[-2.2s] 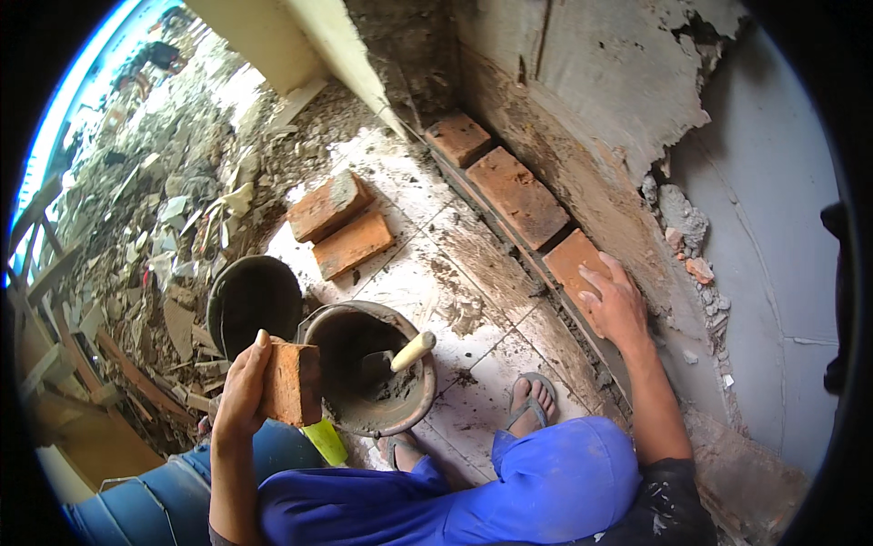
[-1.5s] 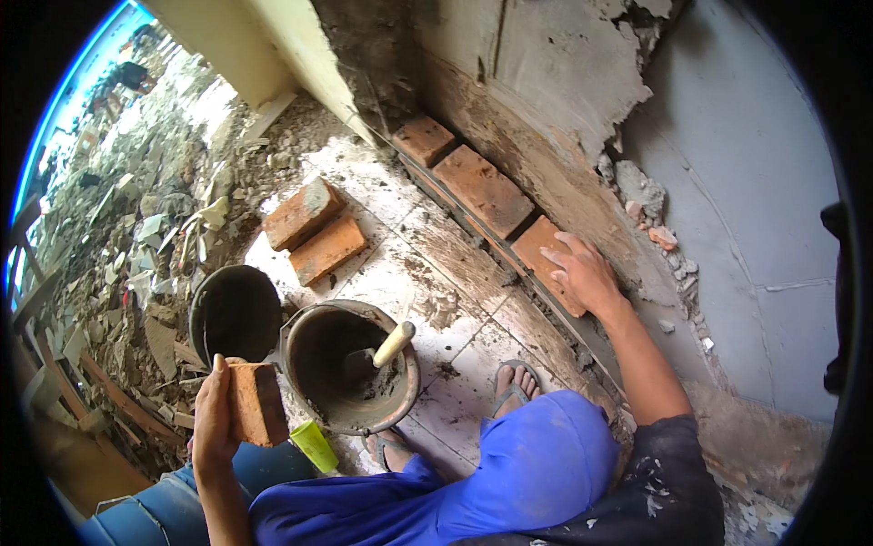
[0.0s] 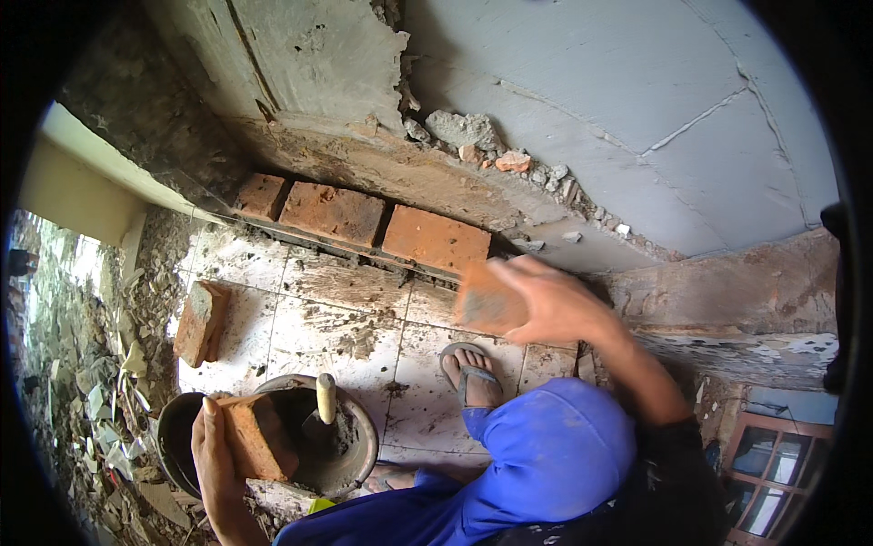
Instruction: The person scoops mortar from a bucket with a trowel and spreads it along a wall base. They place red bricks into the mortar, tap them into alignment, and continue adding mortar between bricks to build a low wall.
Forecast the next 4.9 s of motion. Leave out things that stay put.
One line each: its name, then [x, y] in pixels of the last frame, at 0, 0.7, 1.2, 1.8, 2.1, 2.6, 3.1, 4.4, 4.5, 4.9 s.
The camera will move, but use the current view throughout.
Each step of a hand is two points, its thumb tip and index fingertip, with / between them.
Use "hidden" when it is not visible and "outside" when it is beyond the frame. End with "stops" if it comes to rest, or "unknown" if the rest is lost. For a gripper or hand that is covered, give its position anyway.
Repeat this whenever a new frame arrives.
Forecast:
half red brick: [256, 437] [412, 372] [422, 374] stops
whole red brick with mortar smear: [491, 299] [528, 274] [533, 272] [538, 275] [532, 275] stops
trowel with wooden handle: [325, 414] [325, 414] [325, 414] [325, 414] [325, 414] [325, 414] [318, 427] [585, 316] [591, 295] [592, 302]
left hand: [199, 399]/[230, 398] [429, 338]/[398, 342] [423, 358]/[410, 356] [495, 277]/[509, 251] [495, 273]/[507, 250] [349, 304]/[331, 275] [309, 480]/[294, 476] [513, 276]/[506, 288] [512, 277]/[505, 292] [519, 274]/[503, 288]
right hand: [515, 333]/[495, 259] [553, 303]/[546, 254] [553, 303]/[553, 263] [553, 305]/[555, 272] [556, 303]/[556, 269] [519, 385]/[509, 377] [342, 399]/[323, 376] [589, 340]/[599, 318] [593, 334]/[603, 309] [599, 329]/[605, 309]

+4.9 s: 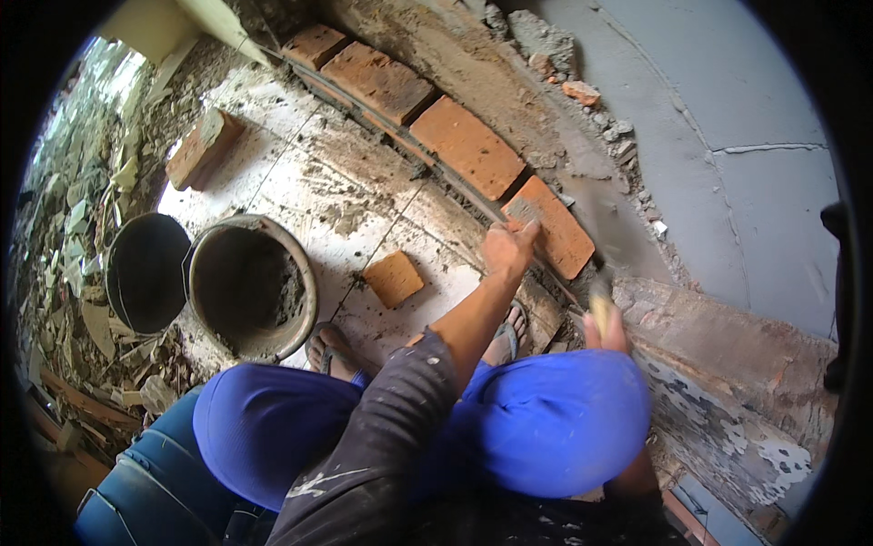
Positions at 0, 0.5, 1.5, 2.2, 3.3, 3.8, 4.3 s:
half red brick: [393, 278] [393, 278] [393, 278] [393, 278] [393, 278] [431, 281] [595, 277]
trowel with wooden handle: [597, 284] [602, 272] [568, 260] [507, 175] [451, 304] [481, 297] [521, 326]
left hand: [536, 224]/[513, 233] [541, 222]/[517, 231] [528, 219]/[502, 226] [483, 172]/[465, 183] [374, 281]/[370, 235] [414, 316]/[428, 248] [565, 298]/[604, 248]
right hand: [592, 316]/[606, 301] [586, 309]/[602, 302] [568, 304]/[585, 305] [519, 220]/[535, 222] [465, 347]/[486, 346] [469, 306]/[461, 296] [582, 299]/[564, 284]

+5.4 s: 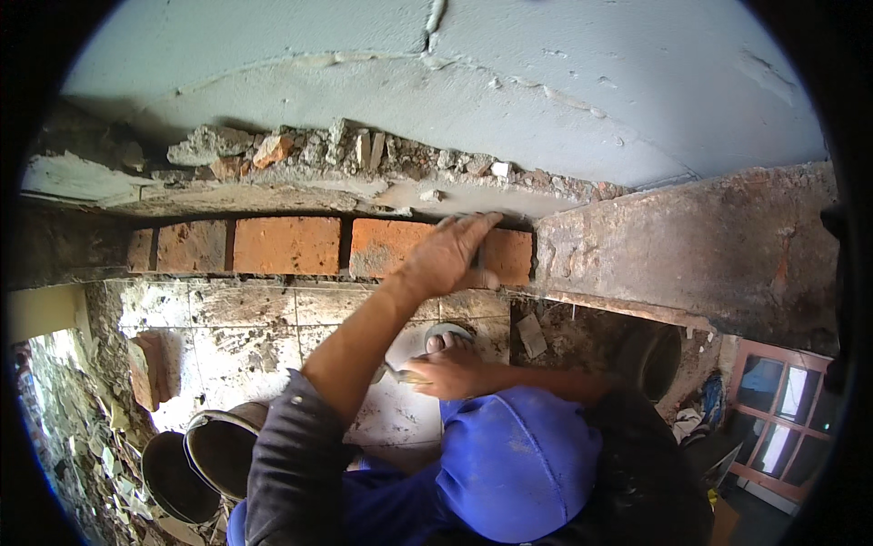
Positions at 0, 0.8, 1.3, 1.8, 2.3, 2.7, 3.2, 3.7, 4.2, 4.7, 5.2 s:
trowel with wooden handle: [396, 371] [560, 240] [565, 235] [565, 232] [563, 246] [569, 252] [570, 238] [574, 331] [571, 340] [581, 341] [575, 303]
left hand: [490, 280]/[493, 219] [492, 282]/[487, 223] [492, 278]/[491, 220] [494, 278]/[492, 219] [492, 281]/[490, 221] [491, 283]/[487, 222] [486, 277]/[485, 219] [448, 287]/[448, 242] [452, 288]/[450, 255] [479, 284]/[480, 262] [482, 280]/[483, 260]
right hand: [422, 388]/[412, 361] [538, 260]/[548, 235] [545, 253]/[557, 233] [542, 253]/[557, 228] [545, 266]/[557, 246] [540, 269]/[551, 255] [541, 268]/[548, 253] [536, 317]/[533, 301] [529, 326]/[531, 306] [546, 348]/[544, 331] [543, 331]/[546, 319]

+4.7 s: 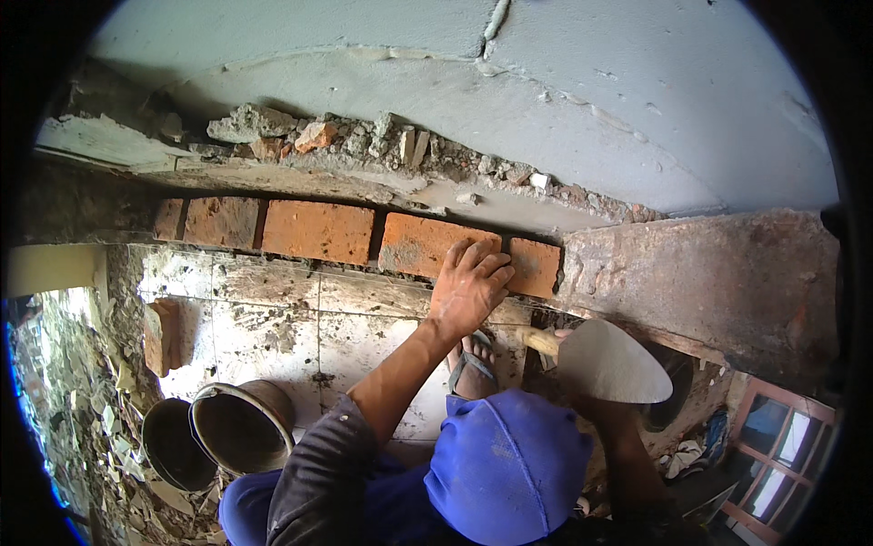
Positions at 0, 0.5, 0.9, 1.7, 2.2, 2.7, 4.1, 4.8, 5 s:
trowel with wooden handle: [597, 359] [596, 320] [593, 285] [541, 350] [502, 330] [503, 312] [473, 351] [568, 321] [565, 315]
left hand: [504, 291]/[508, 269] [508, 288]/[510, 268] [510, 281]/[514, 265] [480, 264]/[478, 233] [256, 326]/[247, 304] [277, 319]/[268, 286] [265, 339]/[262, 322] [399, 334]/[394, 323] [468, 324]/[461, 324]
right hand: [563, 362]/[563, 345] [562, 345]/[565, 333] [564, 316]/[569, 301] [532, 378]/[537, 359] [524, 356]/[534, 349] [522, 340]/[541, 332] [502, 375]/[511, 364] [572, 352]/[585, 345] [572, 346]/[586, 344]

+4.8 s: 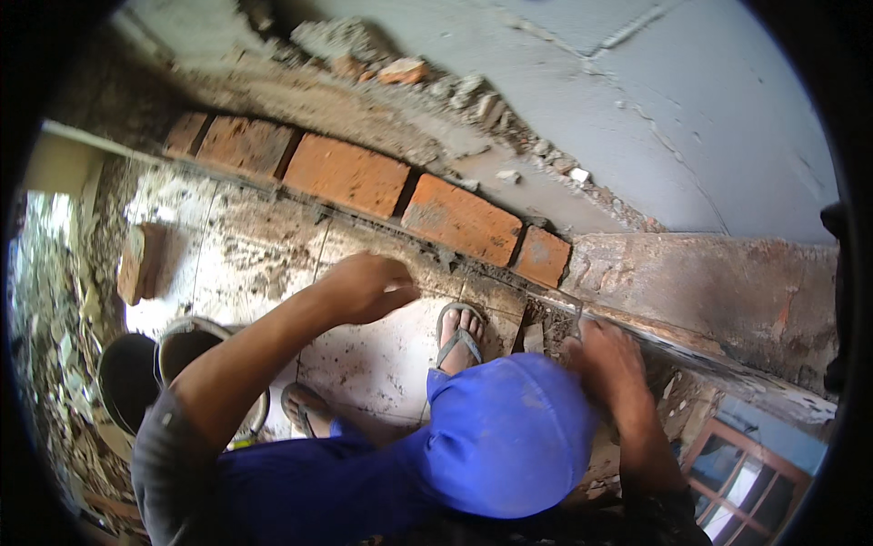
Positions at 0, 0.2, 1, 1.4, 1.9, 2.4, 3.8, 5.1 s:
trowel with wooden handle: [570, 313] [565, 307] [543, 304] [550, 304] [408, 237] [488, 296] [179, 119] [295, 342]
brown mortar bucket: [205, 366] [205, 366] [205, 366] [205, 366] [205, 366] [205, 366] [205, 366] [234, 331]
left hand: [408, 294]/[400, 285] [466, 304]/[458, 303] [526, 249]/[527, 249] [527, 248]/[532, 247] [346, 144]/[374, 134] [245, 430]/[302, 414] [299, 414]/[316, 405] [188, 308]/[200, 298]
right hand: [571, 342]/[581, 338] [569, 337]/[580, 339] [550, 315]/[564, 313] [562, 320]/[571, 322] [431, 264]/[451, 264] [520, 291]/[526, 265] [193, 123]/[216, 114] [299, 338]/[310, 328]

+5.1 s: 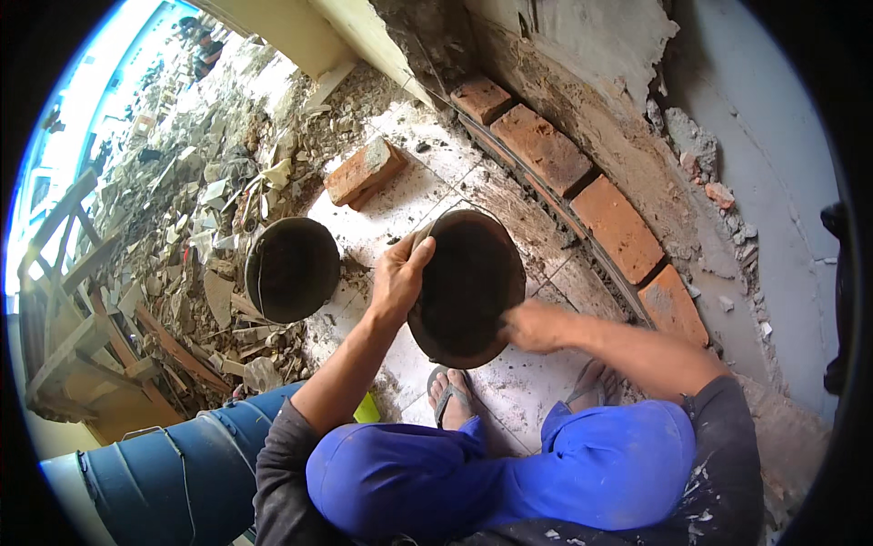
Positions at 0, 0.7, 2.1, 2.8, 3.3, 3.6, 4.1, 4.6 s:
trowel with wooden handle: [494, 328] [551, 113] [457, 277] [491, 113] [494, 125] [476, 95] [470, 112] [499, 109]
brown mortar bucket: [465, 288] [440, 281] [414, 272] [419, 282] stops
left hand: [429, 240]/[440, 239] [379, 260]/[390, 249] [355, 293]/[362, 279] [382, 309]/[373, 308] stops
right hand: [504, 328]/[511, 324] [580, 136]/[561, 144] [482, 288]/[470, 288] [487, 103]/[479, 107] [478, 112]/[480, 120] [456, 80]/[458, 86] [467, 102]/[463, 108] [491, 94]/[493, 112]

